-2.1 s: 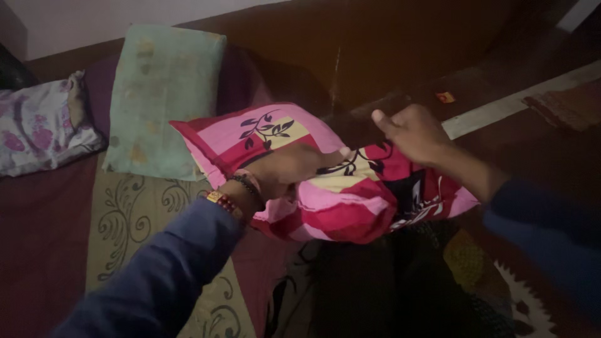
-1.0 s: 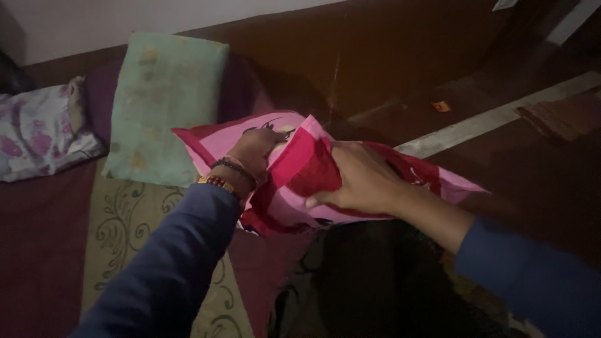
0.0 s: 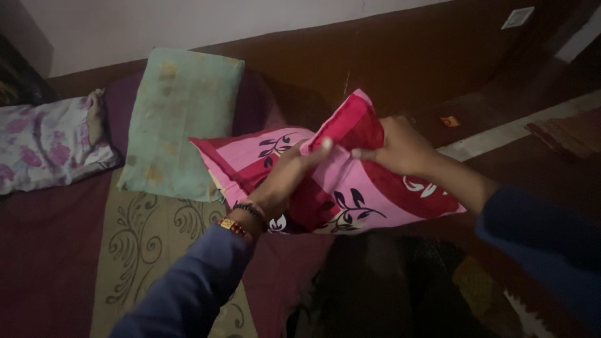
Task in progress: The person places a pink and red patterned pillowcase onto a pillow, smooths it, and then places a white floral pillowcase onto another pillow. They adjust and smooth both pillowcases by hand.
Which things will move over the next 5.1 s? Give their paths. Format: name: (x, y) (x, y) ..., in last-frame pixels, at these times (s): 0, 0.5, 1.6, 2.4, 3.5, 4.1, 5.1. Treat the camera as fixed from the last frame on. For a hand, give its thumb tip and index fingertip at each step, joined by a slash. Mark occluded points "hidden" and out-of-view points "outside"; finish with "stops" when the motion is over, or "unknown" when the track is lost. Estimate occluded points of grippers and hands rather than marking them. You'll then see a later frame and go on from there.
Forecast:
pillow in pink and red patterned pillowcase: (324, 180) (341, 142) (315, 221) (306, 247) (304, 251) (302, 249) (302, 241)
left hand: (326, 144)/(329, 151) (320, 192)/(301, 145) (245, 217)/(259, 210) (274, 207)/(265, 190) (271, 206)/(272, 190) (272, 216)/(264, 202) (276, 205)/(271, 200)
right hand: (352, 156)/(362, 150) (362, 95)/(366, 97) (305, 257)/(289, 240) (294, 217)/(291, 195) (307, 211)/(311, 200) (306, 206)/(309, 198) (324, 217)/(321, 214)

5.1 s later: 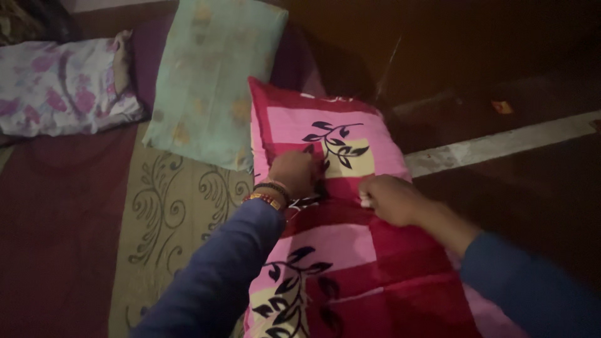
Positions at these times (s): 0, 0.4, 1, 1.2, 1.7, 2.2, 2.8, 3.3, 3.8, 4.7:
pillow in pink and red patterned pillowcase: (343, 230) (348, 218) (350, 216) (350, 213) (348, 215) (348, 217) (346, 193) (343, 184) (321, 172) (318, 180)
left hand: (316, 186)/(310, 179) (328, 152)/(325, 132) (343, 156)/(334, 124) (346, 158)/(336, 121) (334, 163)/(330, 134) (326, 153)/(320, 138) (367, 108)/(357, 85) (369, 99)/(340, 93) (361, 92)/(320, 92) (297, 111)/(287, 87)
right hand: (371, 206)/(369, 203) (360, 163)/(359, 138) (354, 157)/(359, 130) (357, 158)/(371, 131) (362, 156)/(379, 136) (376, 149)/(394, 139) (392, 112)/(393, 129) (386, 96)/(379, 109) (377, 83)/(370, 84) (318, 120)/(332, 93)

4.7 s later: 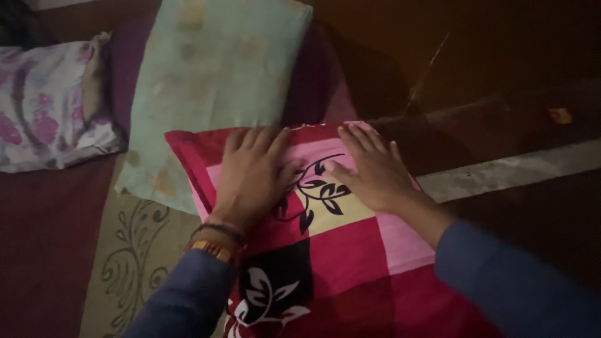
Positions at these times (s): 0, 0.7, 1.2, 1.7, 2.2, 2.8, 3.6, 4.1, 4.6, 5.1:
pillow in pink and red patterned pillowcase: (329, 258) (326, 288) (326, 288) (326, 288) (326, 288) (326, 288) (361, 316) (367, 327) (363, 322) outside
left hand: (301, 160)/(287, 125) (289, 180)/(272, 134) (290, 225)/(273, 132) (290, 221)/(272, 132) (292, 203)/(274, 136) (294, 176)/(273, 131) (315, 231)/(314, 189) (315, 225)/(307, 187) (324, 229)/(319, 227) (357, 266)/(350, 264)
right hand: (328, 165)/(345, 125) (287, 190)/(296, 139) (321, 180)/(341, 137) (341, 171)/(344, 127) (306, 214)/(319, 160) (344, 205)/(360, 155) (374, 275)/(393, 211) (415, 241)/(427, 222) (446, 260)/(456, 210) (376, 307)/(384, 248)

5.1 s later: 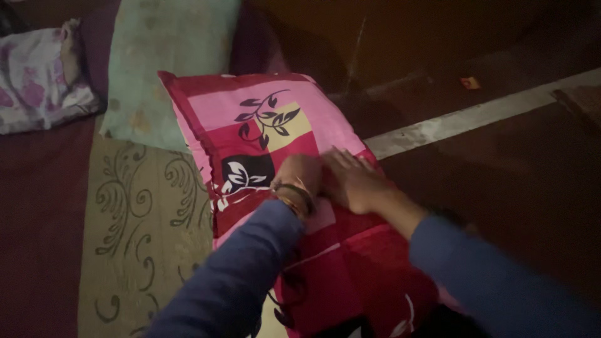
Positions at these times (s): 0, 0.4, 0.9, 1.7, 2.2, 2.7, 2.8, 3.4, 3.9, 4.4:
pillow in pink and red patterned pillowcase: (305, 207) (307, 208) (321, 208) (328, 212) (330, 213) (317, 202) stops
left hand: (312, 175)/(308, 177) (317, 193)/(308, 178) (347, 200)/(342, 198) (394, 238)/(413, 219) (404, 169)/(407, 166) (432, 172)/(443, 159) (438, 180)/(446, 167) (426, 174)/(405, 168) (391, 166)/(375, 166) (387, 177)/(368, 180)
right hand: (320, 186)/(327, 153) (343, 193)/(347, 165) (389, 226)/(395, 222) (427, 235)/(439, 234) (420, 223)/(424, 223) (372, 188)/(369, 171) (380, 185)/(377, 169) (385, 193)/(378, 175) (379, 200)/(371, 177) (381, 220)/(367, 190)

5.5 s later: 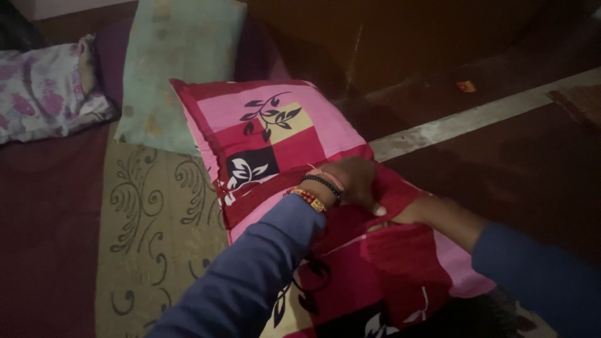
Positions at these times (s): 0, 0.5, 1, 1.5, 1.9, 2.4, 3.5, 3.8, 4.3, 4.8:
left hand: (381, 217)/(363, 195) (364, 179)/(361, 154) (386, 207)/(376, 203) (335, 188)/(335, 177) (359, 188)/(356, 183) (378, 215)/(368, 207) (411, 189)/(393, 189) (408, 188)/(399, 189) (413, 195)/(414, 211) (420, 210)/(409, 210)
right hand: (369, 211)/(363, 193) (363, 170)/(354, 168) (366, 159)/(359, 157) (351, 189)/(348, 176) (362, 189)/(358, 181) (383, 216)/(380, 210) (426, 194)/(422, 190) (433, 184)/(432, 191) (431, 222)/(418, 213) (437, 237)/(429, 226)

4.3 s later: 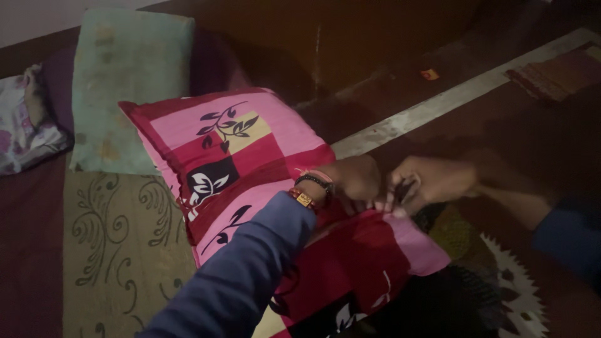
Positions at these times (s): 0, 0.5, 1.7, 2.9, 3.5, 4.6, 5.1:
pillow in pink and red patterned pillowcase: (282, 207) (283, 206) (286, 201) (277, 195) (269, 193) (274, 192) (278, 193)
left hand: (378, 193)/(381, 208) (386, 206)/(376, 208) (378, 194)/(368, 190) (354, 157)/(345, 166) (330, 158)/(327, 164) (344, 164)/(336, 167) (340, 175)/(329, 186)
right hand: (396, 218)/(385, 210) (403, 232)/(396, 222) (388, 186)/(397, 192) (385, 165)/(387, 174) (358, 170)/(366, 151) (355, 181)/(353, 150) (339, 186)/(344, 175)

